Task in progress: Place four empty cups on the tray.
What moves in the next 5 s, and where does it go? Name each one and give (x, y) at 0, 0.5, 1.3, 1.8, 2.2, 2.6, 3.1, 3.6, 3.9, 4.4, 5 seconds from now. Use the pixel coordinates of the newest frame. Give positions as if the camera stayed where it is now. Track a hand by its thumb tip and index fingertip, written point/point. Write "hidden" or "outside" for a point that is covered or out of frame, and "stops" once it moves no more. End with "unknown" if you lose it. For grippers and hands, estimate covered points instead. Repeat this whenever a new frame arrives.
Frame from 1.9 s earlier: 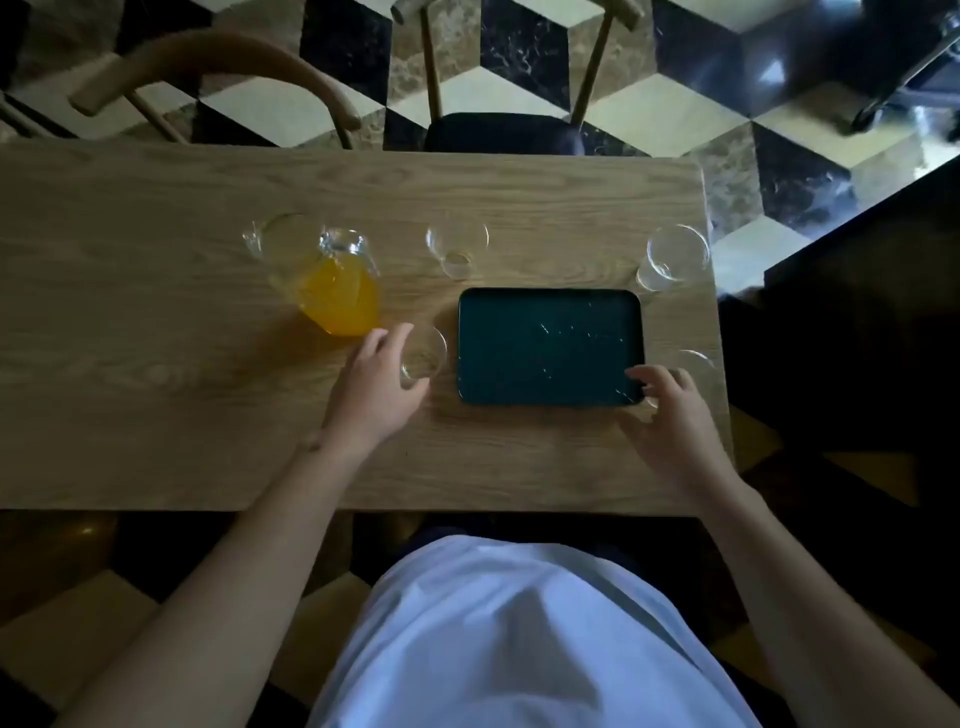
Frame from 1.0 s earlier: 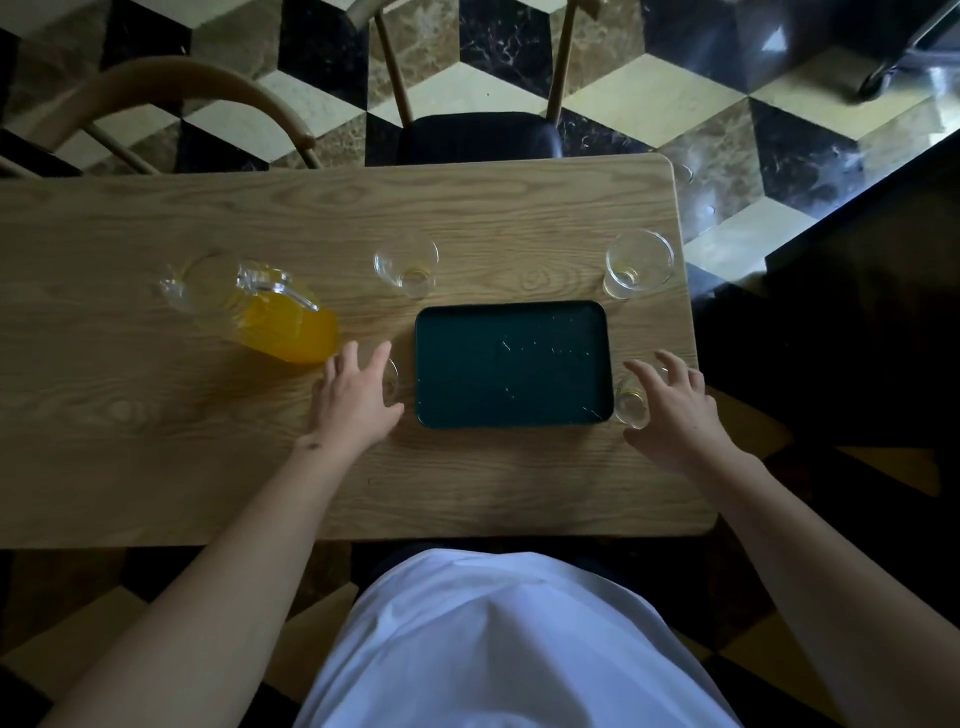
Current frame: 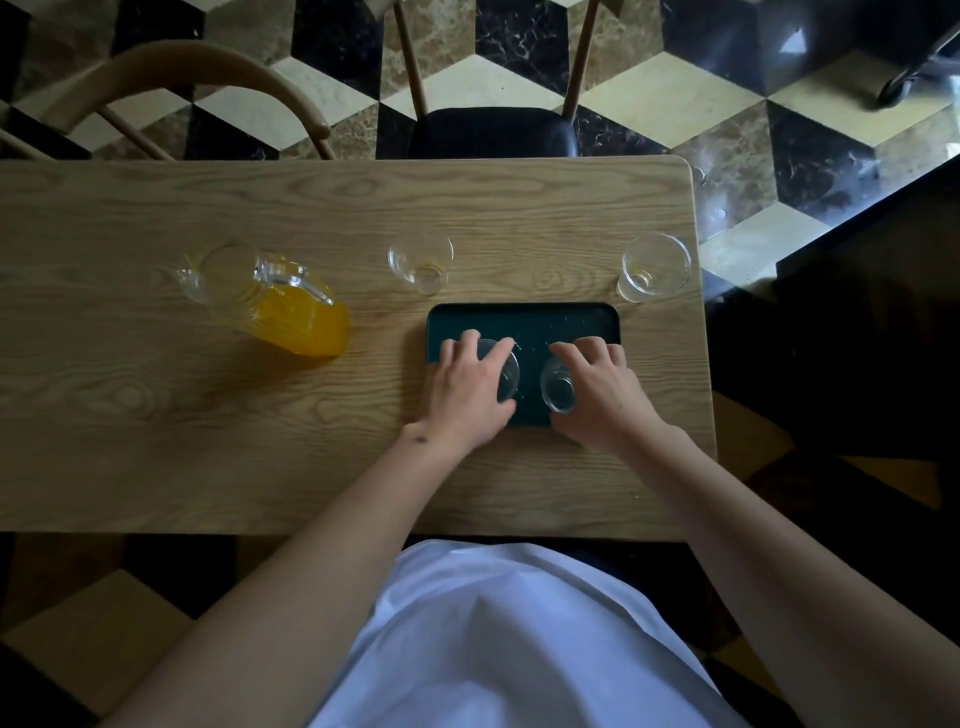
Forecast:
clear plastic cup: (494, 372) (484, 387) (447, 394) (448, 396) (442, 403) stops
clear plastic cup: (570, 383) (572, 387) (611, 398) stops
clear plastic cup: (423, 261) (423, 261) (423, 261) (423, 261) (423, 261) (423, 261) (441, 243) (474, 313) (458, 312) (446, 308) (445, 312)
clear plastic cup: (651, 267) (651, 267) (651, 267) (651, 267) (651, 267) (651, 267) (645, 257) (583, 316) (597, 317) (607, 309) (608, 311)
left hand: (511, 399)/(504, 335) (500, 412)/(498, 353) (465, 420)/(461, 359) (468, 425)/(464, 359) (493, 324)/(457, 242) (442, 305)/(442, 224) (453, 282)/(445, 204) (486, 348)/(475, 281) (471, 347)/(459, 279) (462, 341)/(449, 272) (480, 309)/(446, 239)
right hand: (556, 417)/(557, 343) (561, 421)/(558, 347) (601, 434)/(598, 363) (599, 436)/(600, 352) (593, 353)/(643, 274) (632, 311)/(649, 218) (630, 291)/(653, 211) (572, 351)/(576, 270) (591, 356)/(587, 275) (596, 348)/(597, 263) (575, 308)/(613, 250)

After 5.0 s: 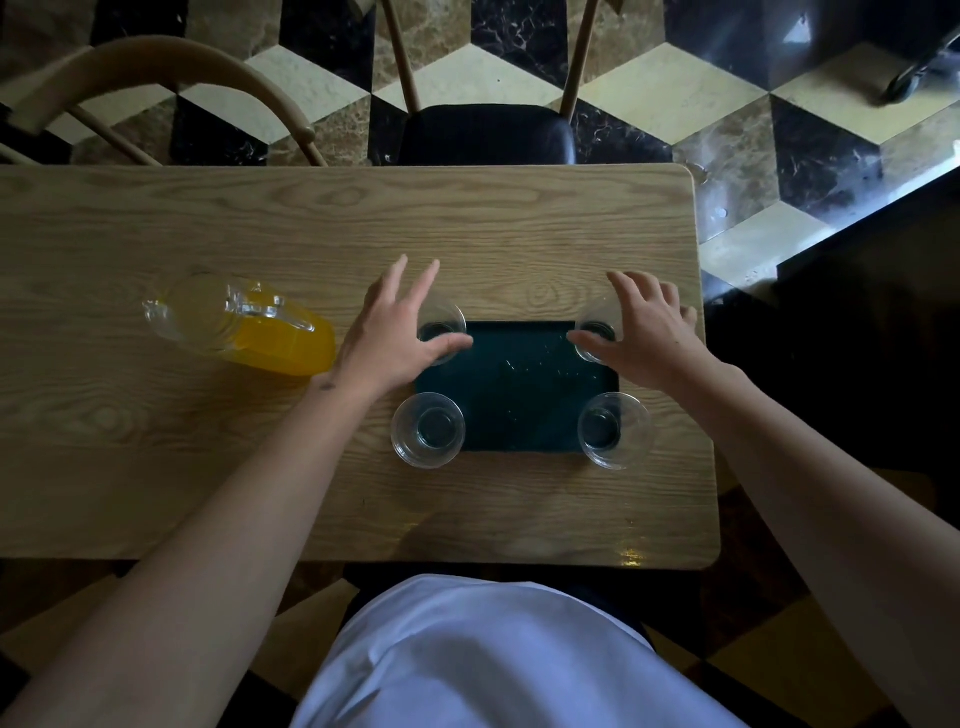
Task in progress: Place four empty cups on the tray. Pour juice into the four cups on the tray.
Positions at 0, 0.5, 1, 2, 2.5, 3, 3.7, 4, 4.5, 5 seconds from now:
ribbed glass pitcher: (247, 326) (247, 326) (247, 326) (93, 303) (547, 423) (912, 641) (716, 568) (707, 564) (684, 552) (682, 561)
left hand: (471, 336)/(434, 260) (315, 399)/(310, 381) (183, 342)/(214, 330) outside/(50, 265) (303, 424)/(411, 277) (741, 587)/(804, 516) (596, 491)/(666, 502) (586, 484)/(658, 492) (569, 478)/(645, 496) (579, 485)/(645, 502)
right hand: (571, 335)/(611, 271) (448, 398)/(455, 347) (272, 346)/(293, 298) (126, 234)/(83, 264) unknown

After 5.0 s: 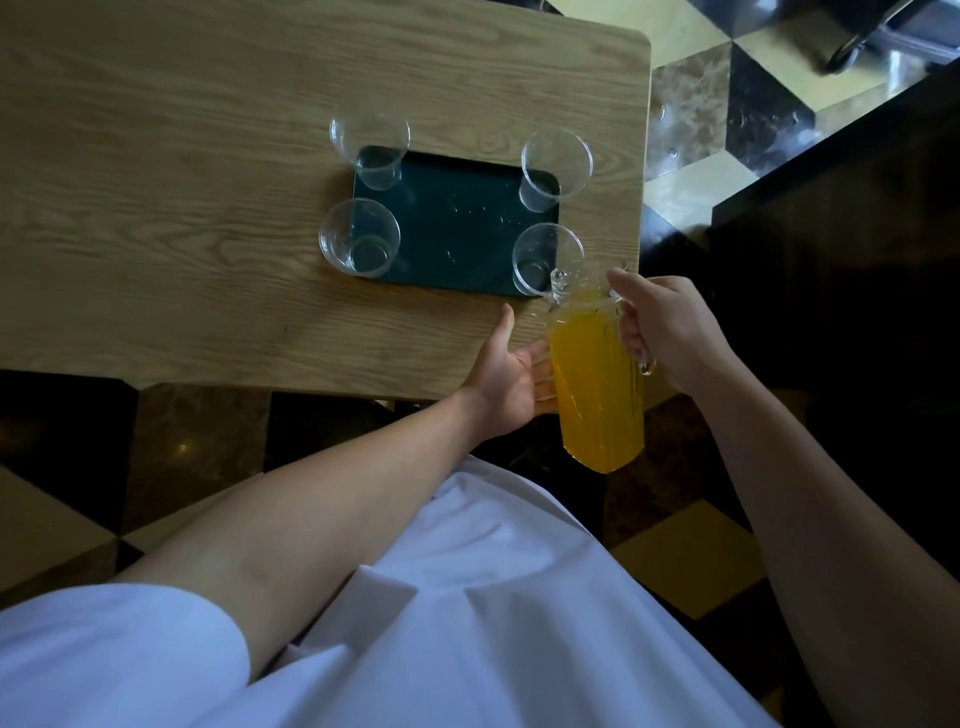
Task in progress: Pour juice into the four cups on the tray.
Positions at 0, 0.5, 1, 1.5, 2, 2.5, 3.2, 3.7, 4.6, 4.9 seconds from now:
ribbed glass pitcher: (594, 371) (596, 373) (601, 371) (606, 366) (609, 365) (612, 366) (612, 369) (609, 369) (641, 285) (645, 250)
left hand: (508, 305)/(567, 336) (509, 305)/(569, 337) (512, 306)/(572, 336) (514, 303)/(577, 333) (516, 302)/(577, 333) (517, 304)/(578, 336) (520, 304)/(576, 334) (521, 305)/(571, 336) (568, 229)/(591, 264) (567, 202)/(588, 237)
right hand: (611, 269)/(628, 312) (602, 257)/(616, 300) (596, 254)/(611, 289) (588, 246)/(607, 276) (587, 245)/(605, 271) (589, 247)/(605, 270) (588, 246)/(604, 271) (587, 247)/(606, 272) (660, 165)/(701, 191) (651, 125)/(690, 149)

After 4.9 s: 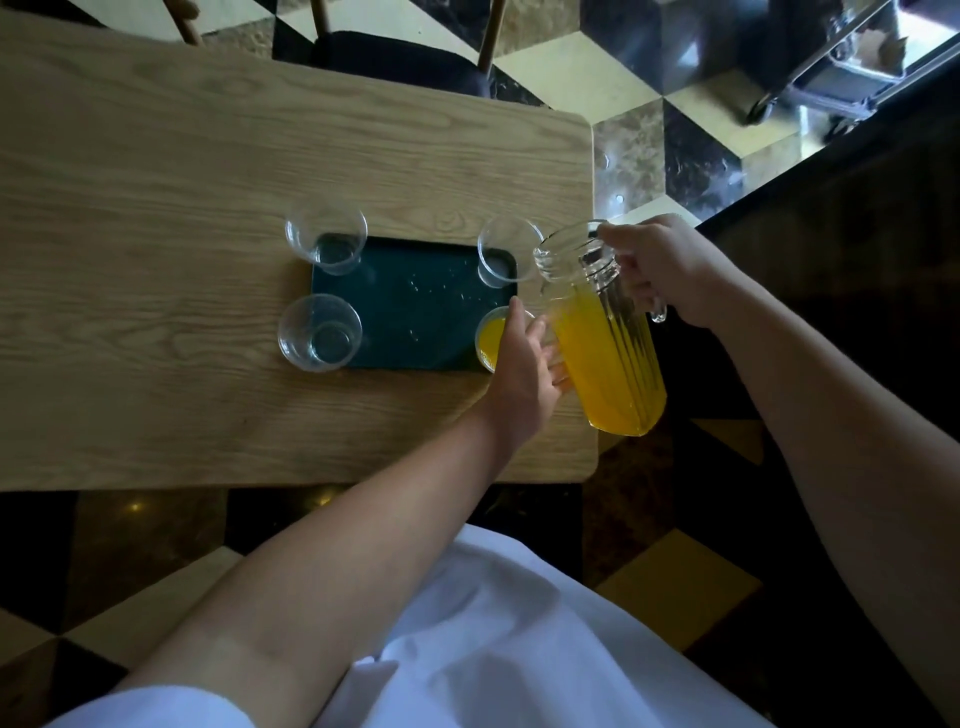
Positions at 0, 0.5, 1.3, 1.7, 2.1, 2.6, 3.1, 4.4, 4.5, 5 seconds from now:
ribbed glass pitcher: (602, 333) (603, 316) (606, 319) (606, 318) (607, 319) (610, 320) (615, 325) (549, 291) (526, 288) (436, 276)
left hand: (525, 293)/(547, 315) (523, 288)/(550, 307) (526, 296)/(564, 308) (520, 295)/(557, 310) (518, 296)/(555, 311) (521, 297)/(559, 315) (544, 328)/(567, 327) (454, 272)/(505, 269) (436, 277)/(478, 272) (355, 285)/(398, 267)
right hand: (597, 230)/(634, 255) (569, 212)/(595, 232) (558, 219)/(586, 232) (552, 218)/(582, 230) (553, 219)/(570, 235) (555, 217)/(572, 233) (559, 224)/(575, 237) (515, 159)/(547, 173) (483, 158)/(516, 170) (359, 148)/(390, 156)

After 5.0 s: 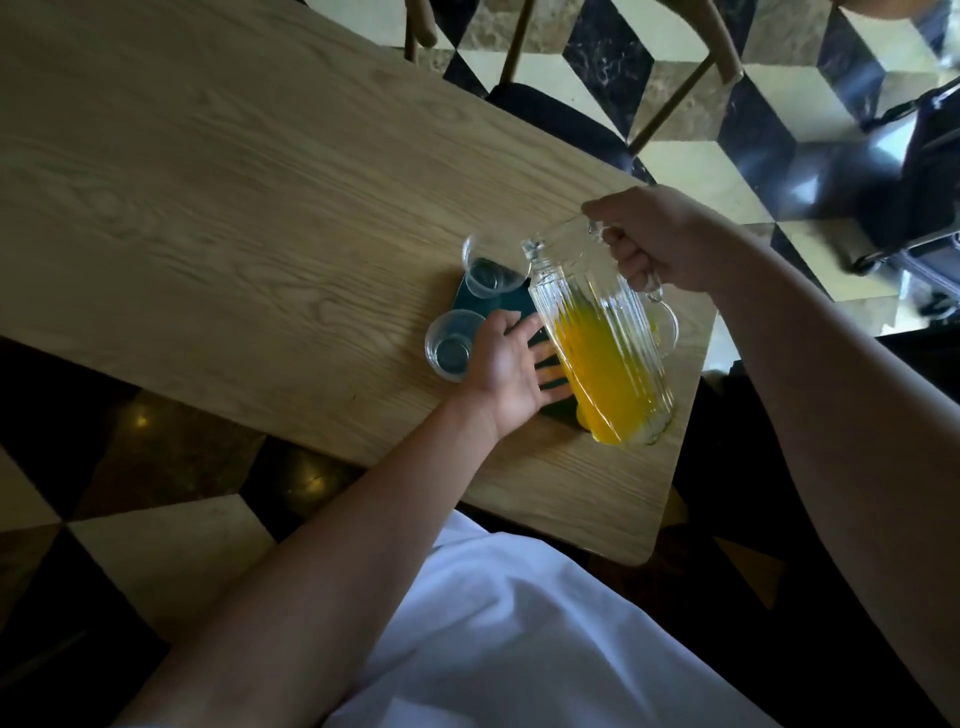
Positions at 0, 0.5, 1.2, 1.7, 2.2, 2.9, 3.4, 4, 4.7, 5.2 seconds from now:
ribbed glass pitcher: (600, 338) (580, 342) (575, 338) (583, 341) (586, 339) (580, 343) (584, 358) (552, 410) (543, 440) (553, 444)
left hand: (520, 319)/(554, 314) (500, 324)/(533, 324) (491, 325)/(526, 327) (497, 329)/(535, 333) (500, 329)/(536, 331) (500, 327)/(535, 329) (503, 332)/(537, 334) (477, 382)/(500, 380) (466, 420)/(492, 415) (476, 424)/(498, 418)
right hand: (585, 213)/(615, 230) (548, 223)/(572, 236) (534, 226)/(556, 235) (538, 229)/(561, 238) (535, 228)/(558, 237) (543, 229)/(566, 239) (567, 231)/(595, 252) (522, 294)/(546, 319) (496, 332)/(505, 354) (496, 333)/(512, 356)

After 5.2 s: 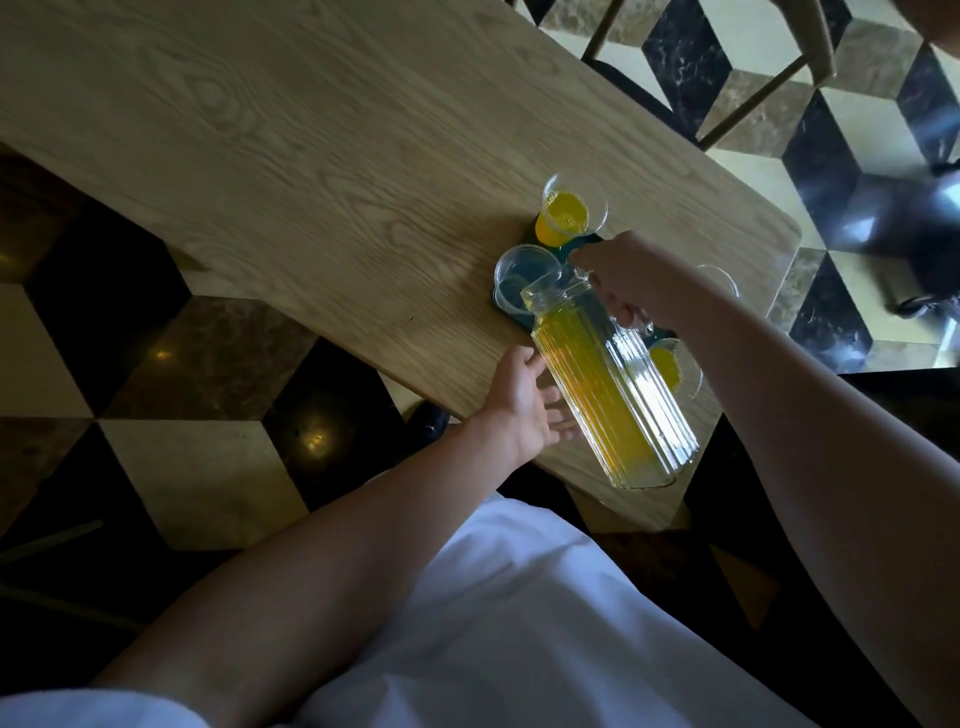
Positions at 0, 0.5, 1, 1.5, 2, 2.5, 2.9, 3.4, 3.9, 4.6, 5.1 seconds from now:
ribbed glass pitcher: (609, 383) (610, 380) (617, 376) (623, 371) (631, 358) (632, 349) (640, 332) (649, 334) (639, 334) (643, 330) (647, 339)
left hand: (535, 353)/(551, 358) (538, 357)/(553, 355) (544, 363)/(548, 355) (548, 357)/(553, 352) (556, 345)/(582, 341) (555, 332)/(587, 338) (558, 326)/(595, 330) (553, 326)/(586, 334) (544, 336)/(576, 335) (546, 331)/(582, 332) (554, 345)/(584, 338)
right hand: (574, 263)/(588, 286) (570, 259)/(585, 286) (573, 260)/(593, 275) (570, 260)/(591, 277) (576, 235)/(580, 250) (602, 268)/(595, 274) (564, 228)/(573, 241) (567, 226)/(599, 215) (556, 226)/(585, 216) (557, 221)/(576, 217) (566, 226)/(592, 228)

